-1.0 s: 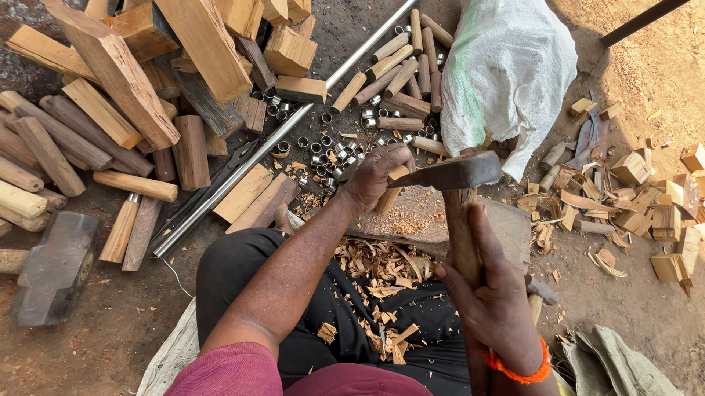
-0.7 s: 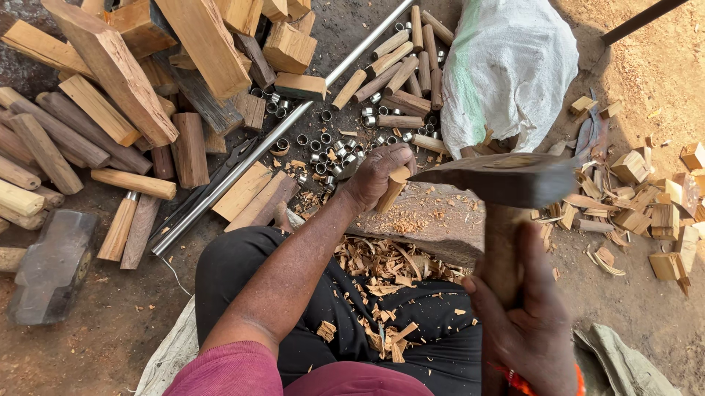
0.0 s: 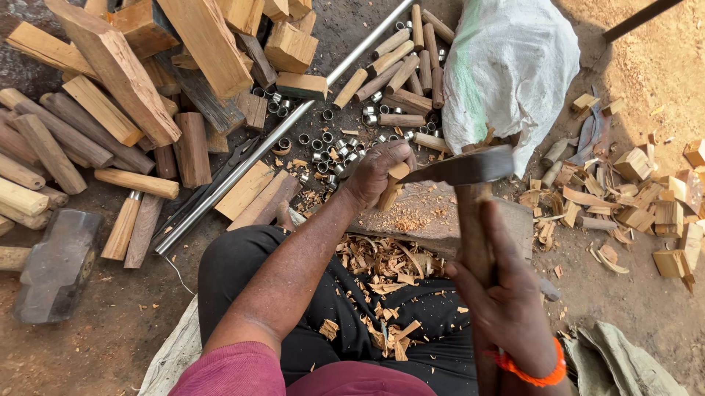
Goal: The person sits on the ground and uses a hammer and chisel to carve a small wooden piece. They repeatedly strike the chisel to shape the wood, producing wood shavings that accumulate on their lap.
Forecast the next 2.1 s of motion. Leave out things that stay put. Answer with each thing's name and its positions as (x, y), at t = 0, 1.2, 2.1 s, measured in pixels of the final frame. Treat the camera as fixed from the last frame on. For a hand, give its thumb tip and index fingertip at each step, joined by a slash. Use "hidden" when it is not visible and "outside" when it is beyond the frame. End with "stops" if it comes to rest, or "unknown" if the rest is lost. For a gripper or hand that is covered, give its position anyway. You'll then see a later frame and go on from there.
wooden-handled steel hatchet: (471, 192) (484, 204) (521, 215)
right hand: (449, 270)/(489, 208) (456, 272)/(499, 212) (483, 292)/(547, 233)

